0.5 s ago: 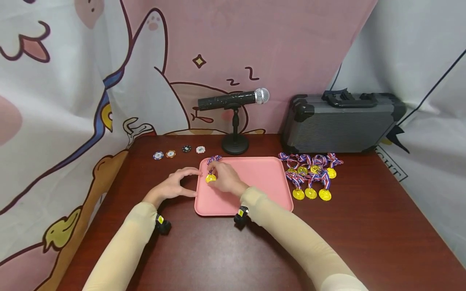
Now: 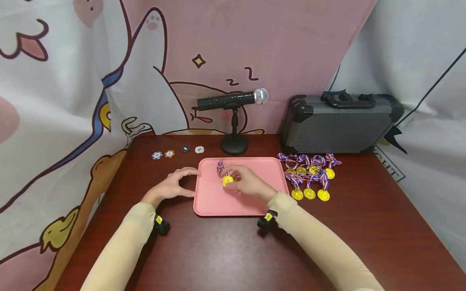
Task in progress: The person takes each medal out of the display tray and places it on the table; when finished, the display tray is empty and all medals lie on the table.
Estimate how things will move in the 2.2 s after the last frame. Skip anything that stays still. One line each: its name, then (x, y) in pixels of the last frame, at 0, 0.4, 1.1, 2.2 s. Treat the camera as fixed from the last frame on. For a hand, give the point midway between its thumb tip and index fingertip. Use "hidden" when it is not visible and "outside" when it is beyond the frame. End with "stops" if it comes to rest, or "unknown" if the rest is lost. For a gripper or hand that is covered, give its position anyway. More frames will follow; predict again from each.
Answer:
gold medal with striped ribbon: (228, 181) (277, 175) (345, 168) (340, 192)
right hand: (228, 181) (279, 175) (349, 166) (342, 191)

